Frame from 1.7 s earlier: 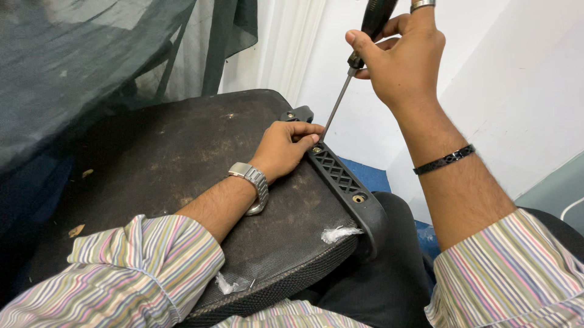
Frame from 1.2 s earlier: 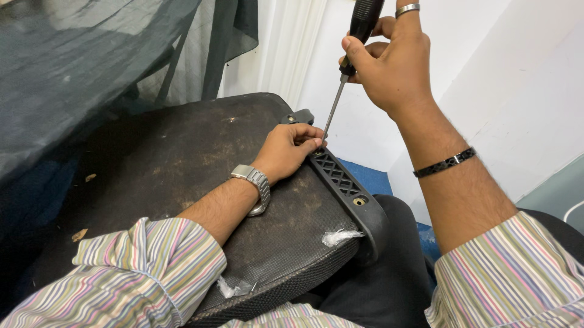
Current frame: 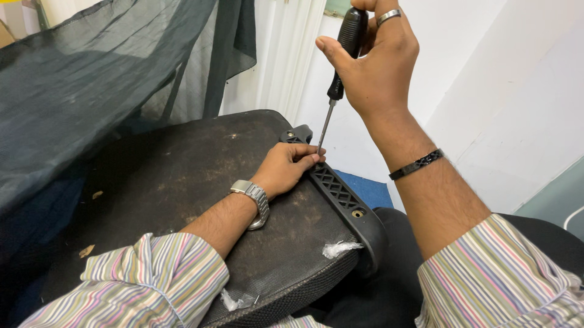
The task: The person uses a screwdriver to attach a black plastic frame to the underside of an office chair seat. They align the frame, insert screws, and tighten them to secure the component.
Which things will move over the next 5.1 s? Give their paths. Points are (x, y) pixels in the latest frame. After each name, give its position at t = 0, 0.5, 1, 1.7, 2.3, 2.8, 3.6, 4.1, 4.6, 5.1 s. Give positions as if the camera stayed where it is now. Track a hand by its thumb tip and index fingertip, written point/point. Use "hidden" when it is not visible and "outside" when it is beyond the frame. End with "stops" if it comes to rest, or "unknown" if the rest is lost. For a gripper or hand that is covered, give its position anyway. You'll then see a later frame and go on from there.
left hand: (315, 157)/(321, 153) (317, 156)/(323, 155) (317, 157)/(321, 156) (318, 158)/(322, 156) (318, 160)/(320, 157) (318, 160)/(320, 156) (304, 145)/(313, 144) (297, 140)/(301, 136) stops
right hand: (319, 36)/(351, 11) (319, 39)/(344, 21) (324, 38)/(348, 17) (328, 38)/(351, 4) (324, 16)/(339, 12) (342, 11)/(342, 14) (374, 10)/(354, 11) (351, 10)/(348, 4) outside/(350, 13) (367, 11)/(355, 3)

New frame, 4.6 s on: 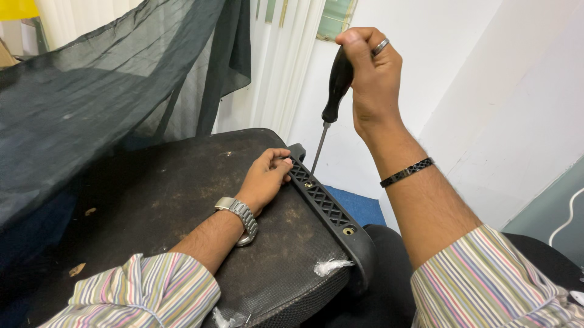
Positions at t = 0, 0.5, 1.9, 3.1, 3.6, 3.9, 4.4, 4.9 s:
right hand: (348, 32)/(337, 44) (352, 43)/(341, 35) (336, 45)/(343, 35) (351, 39)/(345, 35) (356, 40)/(354, 34) (352, 41)/(350, 34) (341, 42)/(346, 29) (343, 42)/(344, 29)

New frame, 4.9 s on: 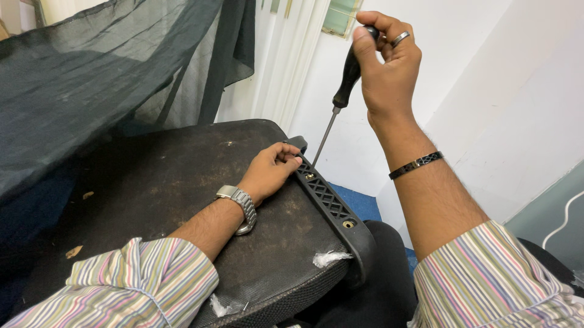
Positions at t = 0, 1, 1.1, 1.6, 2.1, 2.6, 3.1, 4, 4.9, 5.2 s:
black-handled screwdriver: (341, 99) (336, 97) (336, 96) (335, 95) (292, 120) (256, 119) stops
left hand: (298, 161)/(297, 155) (297, 165)/(300, 157) (295, 168)/(299, 157) (296, 154)/(303, 153) (285, 141)/(290, 155) (258, 132)/(264, 142) stops
right hand: (357, 31)/(360, 17) (358, 29)/(354, 18) (365, 35)/(353, 22) (356, 36)/(348, 7) (311, 102)/(334, 89) (312, 173)/(314, 173) (310, 172)/(314, 172) (307, 168)/(297, 163) (311, 173)/(311, 175) (309, 164)/(309, 160)

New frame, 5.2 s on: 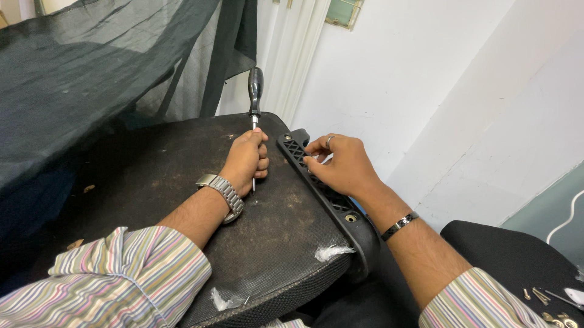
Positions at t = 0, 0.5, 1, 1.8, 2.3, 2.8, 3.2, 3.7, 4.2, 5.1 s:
black-handled screwdriver: (255, 118) (255, 119) (255, 120) (254, 120) (255, 119) (254, 119) (254, 120) (255, 120) (269, 119) (385, 188)
small brass screw: hidden hidden (311, 168) hidden hidden hidden hidden (307, 163) (338, 160) hidden
left hand: (258, 130)/(265, 139) (259, 131)/(265, 140) (259, 131)/(265, 140) (258, 131)/(263, 141) (258, 131)/(264, 141) (257, 131)/(263, 141) (258, 132)/(264, 141) (259, 131)/(265, 141) (270, 135)/(274, 147) (364, 197)/(368, 195)
right hand: (308, 161)/(309, 157) (309, 167)/(316, 164) (315, 170)/(309, 165) (311, 168)/(316, 163) (311, 168)/(307, 164) (310, 167)/(313, 160) (307, 167)/(310, 159) (307, 159)/(309, 157) (340, 159)/(343, 154) (512, 259)/(511, 256)

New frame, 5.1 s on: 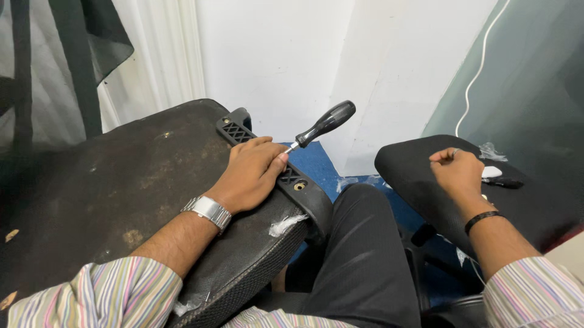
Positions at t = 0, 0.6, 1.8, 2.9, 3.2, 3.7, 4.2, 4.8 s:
black-handled screwdriver: (301, 141) (304, 141) hidden (127, 121) (169, 143) (152, 147) (133, 154) (144, 160)
black office chair seat: (151, 210) (151, 210) (162, 217) (211, 185) (234, 174) (256, 175) (258, 177) (237, 167)
black plastic armrest frame: (283, 173) (283, 173) (262, 168) (289, 184) (294, 192) (288, 220) (289, 224) (224, 226)
left hand: (283, 158)/(289, 154) (287, 156)/(292, 151) (24, 202)/outside (146, 143)/(125, 137) (192, 169)/(157, 157) (191, 168)/(145, 164) (180, 172)/(144, 174) (173, 193)/(138, 179)
right hand: (436, 164)/(435, 161) (462, 193)/(458, 187) (261, 197)/(274, 163) (286, 205)/(298, 187) (275, 211)/(302, 197) (300, 210)/(330, 194) (321, 207)/(320, 183) (269, 223)/(286, 198)

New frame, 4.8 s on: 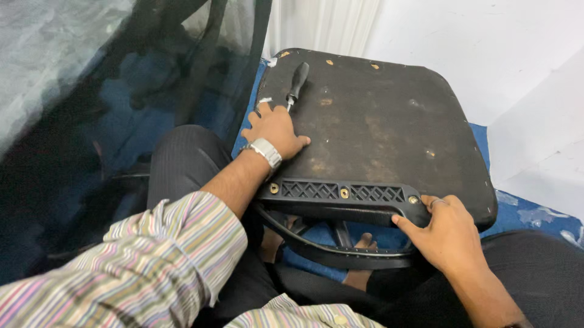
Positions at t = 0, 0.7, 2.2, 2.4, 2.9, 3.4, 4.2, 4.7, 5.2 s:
black-handled screwdriver: (291, 100) (289, 75) (393, 118) (389, 118) (387, 119) (389, 120) stops
black office chair seat: (374, 135) (374, 138) (365, 161) stops
black plastic armrest frame: (345, 200) (299, 163) stops
left hand: (306, 144)/(280, 117) (296, 94)/(282, 105) (365, 166)/(367, 159) (365, 167)/(367, 159) (365, 166)/(364, 158) (364, 166)/(366, 158) (358, 183)/(360, 163) (351, 174)/(323, 149) (353, 177)/(302, 143)
right hand: (395, 218)/(426, 198) (327, 198)/(366, 183) (385, 87)/(444, 30) (381, 89)/(435, 31) (388, 74)/(413, 31) (385, 78)/(424, 44) (409, 67)/(415, 37) (391, 65)/(410, 41) (411, 54)/(420, 35)

